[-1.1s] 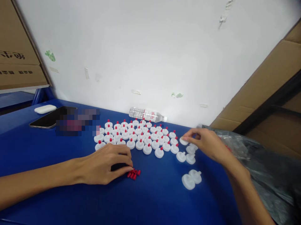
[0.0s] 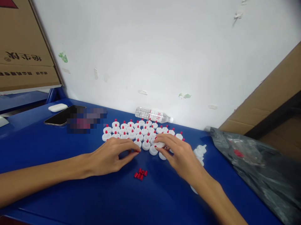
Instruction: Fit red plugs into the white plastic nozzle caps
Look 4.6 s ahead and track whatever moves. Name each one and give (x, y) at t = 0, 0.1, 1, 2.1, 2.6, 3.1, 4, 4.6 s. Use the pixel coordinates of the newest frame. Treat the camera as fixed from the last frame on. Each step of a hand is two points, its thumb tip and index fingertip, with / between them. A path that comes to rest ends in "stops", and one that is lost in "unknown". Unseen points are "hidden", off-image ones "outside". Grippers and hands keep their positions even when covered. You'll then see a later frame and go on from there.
white nozzle cap: (159, 144) (155, 147) (147, 155) (185, 131) (188, 142) stops
small red plug: (140, 151) (140, 149) (139, 151) (180, 129) (190, 137) stops
small red plug: hidden hidden hidden hidden hidden (144, 165) (143, 157) (142, 154)
left hand: (136, 153)/(141, 153) (136, 151)/(141, 150) (134, 151)/(141, 151) (140, 160)/(147, 162) (143, 165)/(147, 165) (143, 166)/(146, 168) (143, 157)/(142, 159) (142, 159)/(149, 161)
right hand: (158, 148)/(153, 142) (154, 152)/(150, 143) (145, 161)/(141, 152) (181, 132)/(180, 129) (189, 138)/(189, 139) (200, 137)/(203, 140) (204, 146)/(199, 144) (204, 145)/(204, 144)

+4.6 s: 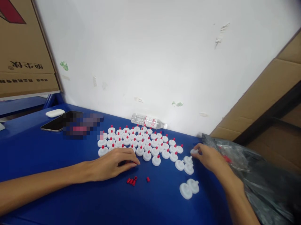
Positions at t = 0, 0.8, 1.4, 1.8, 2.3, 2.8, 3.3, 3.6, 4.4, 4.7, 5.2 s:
white nozzle cap: (194, 153) (157, 152) (142, 162) (137, 165) (170, 145) (169, 162) stops
white nozzle cap: (188, 161) (188, 161) (188, 161) (188, 161) hidden hidden hidden hidden (188, 160) (188, 156) (179, 135)
small red plug: (135, 161) (135, 156) (135, 158) (148, 152) (163, 146) (167, 153) (170, 159) stops
small red plug: (148, 179) (148, 179) (148, 179) (148, 179) (148, 179) (148, 179) (148, 179) (148, 179) (148, 179) (148, 179) (157, 165)
left hand: (135, 165)/(141, 167) (132, 159)/(143, 154) (133, 160)/(140, 158) (131, 161)/(129, 171) (134, 176)/(142, 176) (133, 176)/(140, 179) (133, 176)/(140, 178) (132, 175)/(139, 178) (136, 166)/(143, 167) (153, 176)/(157, 175) (154, 166)/(156, 166)
right hand: (194, 151)/(194, 150) (155, 157)/(154, 145) (140, 169)/(139, 155) (136, 172)/(135, 158) (169, 147)/(166, 145) (168, 156)/(170, 160) (168, 149)/(167, 153) (175, 143)/(174, 147) (188, 154)/(193, 159) (191, 155)/(194, 155) (180, 139)/(182, 135)

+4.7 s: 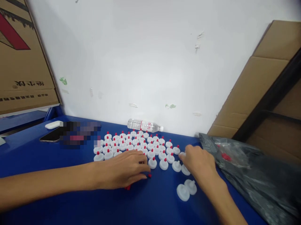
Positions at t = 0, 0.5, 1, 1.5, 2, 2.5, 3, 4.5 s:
white nozzle cap: (183, 156) (173, 136) (144, 154) (139, 157) (135, 155) (137, 155) (180, 144) (170, 158)
white nozzle cap: (186, 170) (186, 170) (186, 170) (186, 170) (186, 170) (186, 170) (186, 170) (186, 145)
small red plug: (150, 176) (143, 162) (140, 160) (135, 157) (130, 154) (132, 156) (179, 140) (172, 154)
left hand: (145, 177)/(149, 176) (146, 166)/(148, 167) (133, 158)/(139, 157) (131, 157)/(138, 154) (130, 156)/(132, 159) (132, 159)/(134, 161) (129, 198)/(125, 183) (131, 176)/(130, 177)
right hand: (185, 154)/(188, 154) (170, 138)/(173, 134) (145, 160)/(141, 151) (140, 162)/(136, 154) (136, 162)/(136, 162) (143, 159)/(136, 151) (179, 141)/(182, 141) (182, 146)/(184, 145)

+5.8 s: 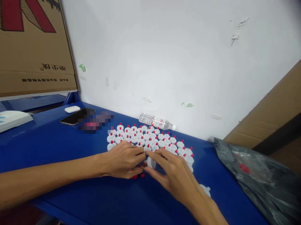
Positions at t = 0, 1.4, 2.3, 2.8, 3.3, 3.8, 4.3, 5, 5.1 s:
white nozzle cap: (151, 162) (153, 157) (186, 148) (203, 169) (200, 172) stops
white nozzle cap: (189, 168) (189, 168) (189, 168) (189, 168) (189, 168) (188, 165) (183, 145) (157, 153) (157, 152)
small red plug: hidden (149, 166) (179, 145) (201, 163) hidden hidden hidden (205, 169) (205, 169)
left hand: (144, 163)/(139, 162) (151, 174)/(157, 148) (147, 166)/(145, 164) (142, 177)/(139, 177) (143, 179)/(140, 175) (145, 174)/(147, 174) (144, 161)/(157, 159) (145, 160)/(152, 161) (145, 160)/(153, 159)
right hand: (148, 167)/(145, 153) (140, 176)/(145, 151) (178, 147)/(178, 142) (197, 166)/(202, 166) (197, 168)/(193, 161) (188, 162)/(188, 165) (182, 146)/(178, 142) (160, 158)/(154, 148) (160, 158)/(154, 147)

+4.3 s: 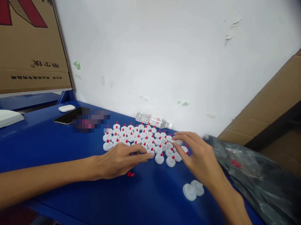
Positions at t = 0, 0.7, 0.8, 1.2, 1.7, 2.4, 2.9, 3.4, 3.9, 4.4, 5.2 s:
white nozzle cap: (177, 142) (152, 151) (152, 150) (150, 151) (149, 153) (139, 163) (140, 162) (140, 163) (141, 163) (170, 142) (182, 165)
small red plug: hidden hidden hidden (145, 149) (142, 156) (136, 168) (138, 169) (139, 172) (140, 171) (172, 142) (186, 161)
left hand: (139, 159)/(152, 157) (140, 158)/(147, 158) (140, 158)/(148, 156) (140, 155)/(147, 154) (140, 157)/(147, 155) (138, 176)/(146, 158) (139, 178)/(149, 157) (139, 181)/(149, 160) (141, 179)/(147, 162) (143, 174)/(133, 170) (146, 172)/(133, 169)
right hand: (176, 143)/(173, 140) (155, 155)/(149, 146) (155, 155)/(148, 145) (155, 154)/(146, 147) (152, 156)/(146, 148) (146, 164)/(137, 156) (151, 164)/(140, 159) (149, 168)/(139, 161) (148, 171)/(140, 164) (171, 145)/(171, 143) (190, 164)/(192, 166)

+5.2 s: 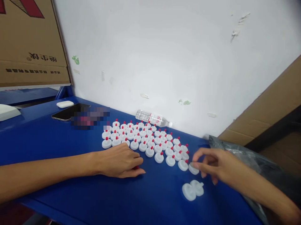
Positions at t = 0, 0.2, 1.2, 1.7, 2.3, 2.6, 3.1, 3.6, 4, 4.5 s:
white nozzle cap: (198, 187) (195, 184) (191, 169) (155, 173) (154, 163) (152, 167) (150, 168) (149, 162) (146, 165) (173, 144)
small red plug: hidden (140, 168) (142, 166) (141, 163) (140, 162) (140, 161) (142, 159) (144, 157) (143, 161) (166, 141)
left hand: (145, 171)/(132, 167) (145, 173)/(135, 168) (142, 170)/(141, 166) (140, 167)/(139, 165) (138, 164)/(141, 164) (140, 164)/(141, 163) (142, 161)/(143, 161) (141, 156)/(143, 158) (138, 158)/(142, 164) (144, 154)/(147, 154)
right hand: (190, 164)/(192, 166) (198, 183)/(194, 175) (187, 172)/(188, 169) (153, 180)/(151, 172) (153, 170)/(150, 162) (147, 174)/(147, 162) (143, 172)/(148, 170) (143, 169)/(146, 168) (140, 172)/(143, 171) (168, 147)/(166, 144)

